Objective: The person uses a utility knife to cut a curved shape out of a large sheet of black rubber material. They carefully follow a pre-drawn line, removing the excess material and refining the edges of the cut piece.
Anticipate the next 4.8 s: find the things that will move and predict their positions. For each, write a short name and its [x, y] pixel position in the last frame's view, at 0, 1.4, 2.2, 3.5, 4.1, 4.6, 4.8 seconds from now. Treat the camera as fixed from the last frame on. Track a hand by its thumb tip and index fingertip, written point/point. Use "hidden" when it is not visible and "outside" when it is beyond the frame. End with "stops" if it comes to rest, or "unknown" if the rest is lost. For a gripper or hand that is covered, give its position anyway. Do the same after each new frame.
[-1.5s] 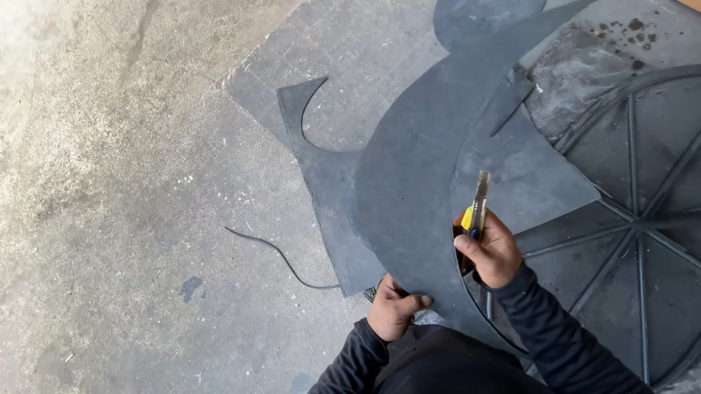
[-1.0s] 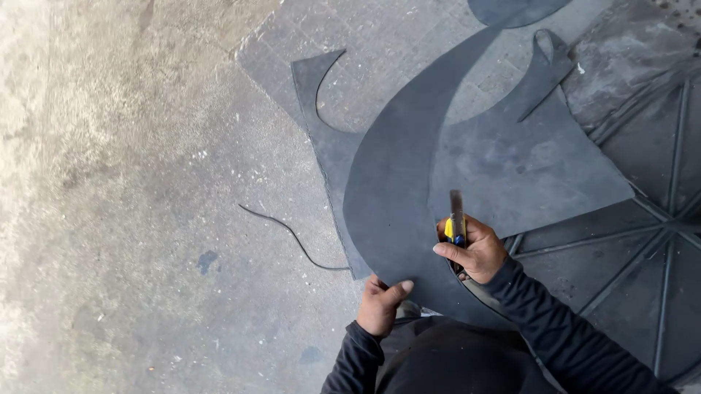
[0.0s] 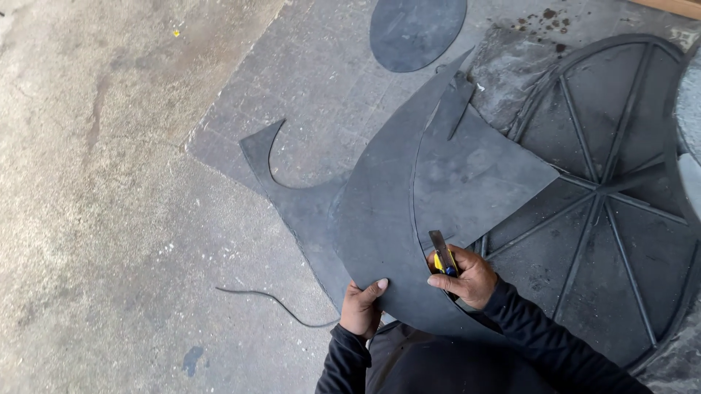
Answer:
large crescent-shaped rubber piece: [381, 246] [349, 243] [328, 260] [330, 280] [321, 272] [347, 251] [365, 241]
yellow utility knife: [444, 260] [468, 253] [311, 206] [344, 229] [319, 216] [315, 219] [296, 221]
left hand: [382, 283]/[384, 271] [349, 273]/[349, 258] [341, 285]/[338, 269] [231, 271]/[236, 263] [241, 271]/[246, 267] [251, 269]/[256, 266] [276, 253]/[282, 251]
right hand: [430, 281]/[434, 272] [466, 250]/[457, 246] [322, 227]/[301, 210] [361, 236]/[339, 240] [338, 224]/[317, 229] [316, 219]/[311, 225] [293, 215]/[289, 225]

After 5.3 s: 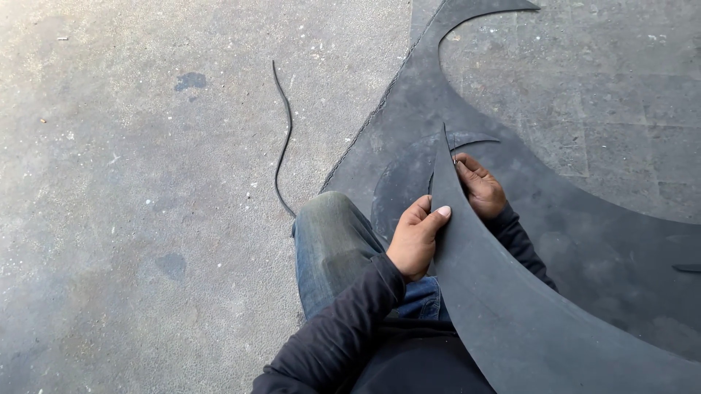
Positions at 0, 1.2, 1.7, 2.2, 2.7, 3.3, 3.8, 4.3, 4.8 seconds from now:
large crescent-shaped rubber piece: [526, 334] [526, 341] [518, 336] [514, 330] [511, 324] stops
left hand: [446, 210]/[447, 210] [437, 179]/[445, 201] [431, 176]/[437, 195] [432, 176]/[437, 197] [431, 177]/[435, 198] stops
right hand: [463, 165]/[453, 162] [453, 168]/[444, 171] [448, 179]/[438, 181] [450, 188]/[441, 189] [452, 195]/[443, 194] [451, 198]/[442, 196] [454, 206]/[443, 204] [456, 212]/[446, 211] [456, 216]/[447, 214]

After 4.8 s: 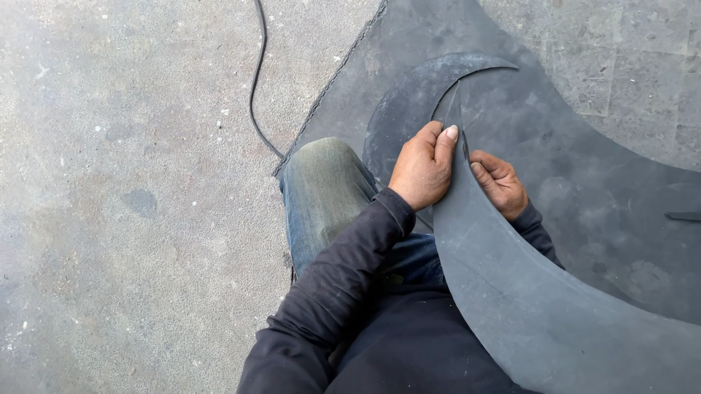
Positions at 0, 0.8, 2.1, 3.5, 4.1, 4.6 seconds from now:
large crescent-shaped rubber piece: [526, 315] [527, 308] [516, 310] [513, 307] [506, 304] [491, 298]
yellow utility knife: [467, 153] [467, 148] [465, 155] [471, 175] [469, 161] [468, 159]
left hand: [451, 130]/[448, 155] [458, 149]/[458, 172] [455, 143]/[453, 161] [456, 145]/[447, 165] [459, 152]/[457, 162] [457, 145]/[455, 154]
right hand: [471, 169]/[461, 165] [475, 159]/[463, 156] [472, 159]/[461, 156] [480, 185]/[467, 191] [480, 172]/[468, 173] [472, 174]/[461, 172]

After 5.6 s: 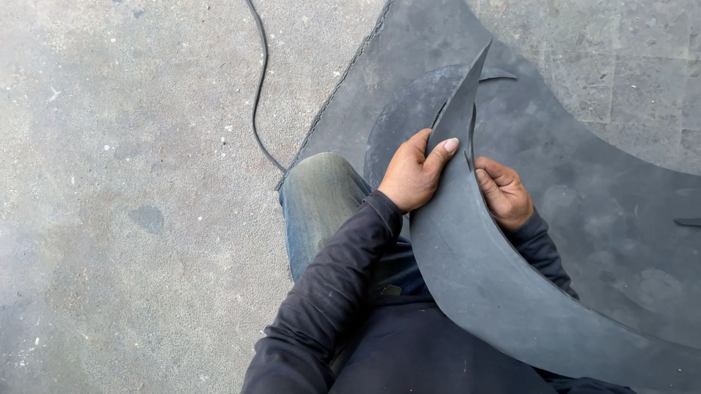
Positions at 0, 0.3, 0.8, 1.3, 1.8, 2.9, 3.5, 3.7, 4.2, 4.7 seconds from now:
large crescent-shaped rubber piece: [487, 285] [486, 285] [484, 284] [483, 286] [485, 278] [463, 282] [459, 276] stops
yellow utility knife: [469, 162] [468, 167] [468, 174] [469, 182] [473, 184] [474, 169] [475, 175] [476, 181] [477, 190] [479, 199]
left hand: [458, 140]/[451, 157] [459, 141]/[452, 157] [458, 142]/[451, 158] [458, 142]/[450, 159] [456, 140]/[439, 156] [456, 160]/[439, 166] stops
right hand: [476, 175]/[467, 170] [478, 178]/[467, 174] [479, 183]/[468, 185] [479, 194]/[468, 196] [484, 196]/[471, 203] [484, 182]/[472, 177] [484, 190]/[472, 181] [485, 197]/[472, 192] [486, 205]/[476, 207] [488, 211]/[474, 207]

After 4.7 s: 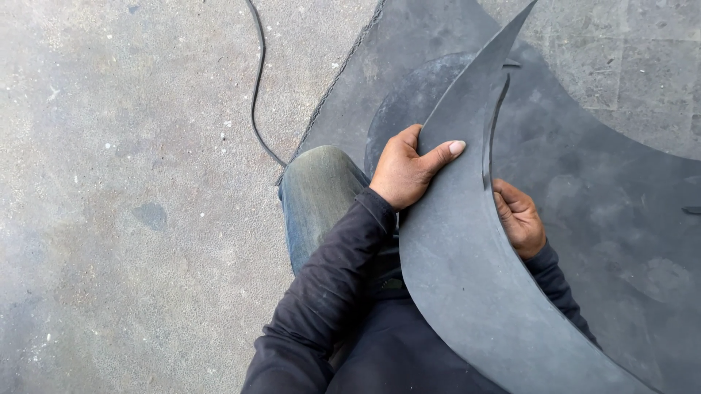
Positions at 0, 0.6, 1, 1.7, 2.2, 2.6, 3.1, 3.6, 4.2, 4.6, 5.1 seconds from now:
large crescent-shaped rubber piece: [462, 263] [462, 266] [459, 264] [458, 265] [459, 267] [458, 236] [467, 226] [468, 226] [466, 224] stops
yellow utility knife: [485, 184] [484, 194] [484, 203] [481, 209] [484, 214] [491, 170] [506, 182] [507, 192] [505, 194] [504, 184] [503, 191]
left hand: [465, 148]/[444, 154] [463, 149]/[443, 155] [462, 151]/[442, 157] [463, 150]/[441, 157] [460, 150]/[435, 157] [455, 168]/[432, 168] [462, 164]/[442, 170] [466, 158]/[446, 170] stops
right hand: [494, 196]/[480, 192] [494, 206]/[479, 206] [493, 215]/[481, 209] [494, 222]/[480, 218] [496, 230]/[484, 225] [500, 191]/[488, 186] [512, 192]/[504, 179] [511, 202]/[503, 190] [511, 206]/[503, 189] [513, 198]/[503, 183] [510, 199]/[497, 187]

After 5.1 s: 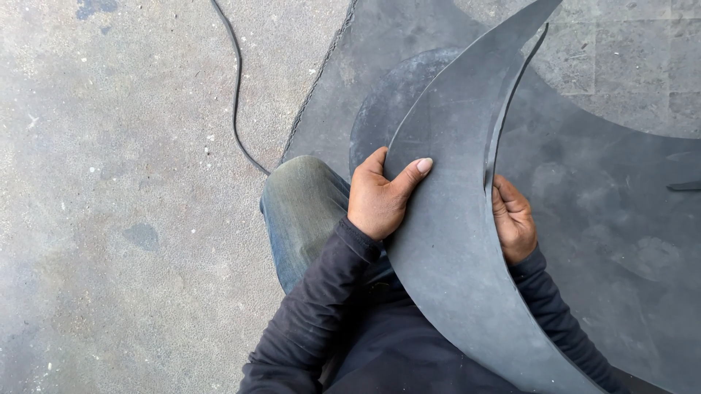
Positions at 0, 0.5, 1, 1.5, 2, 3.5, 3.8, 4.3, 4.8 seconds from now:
large crescent-shaped rubber piece: [444, 224] [443, 224] [445, 223] [442, 225] [442, 226] [382, 227] [381, 226] [382, 229] [381, 232]
yellow utility knife: [486, 184] [485, 188] [485, 194] [483, 200] [482, 208] [385, 164] [384, 163] [384, 166] [385, 173]
left hand: [439, 159]/[417, 176] [438, 160]/[417, 176] [438, 163]/[416, 180] [436, 162]/[415, 179] [433, 164]/[410, 179] [360, 171]/[326, 146] [358, 170]/[325, 145] [355, 166]/[324, 143] [354, 164]/[323, 141]
right hand: [494, 192]/[481, 180] [490, 201]/[478, 189] [489, 212]/[478, 200] [489, 214]/[477, 203] [488, 224]/[475, 210] [398, 174]/[390, 176] [398, 172]/[388, 166] [397, 177]/[387, 170] [396, 184]/[385, 179]

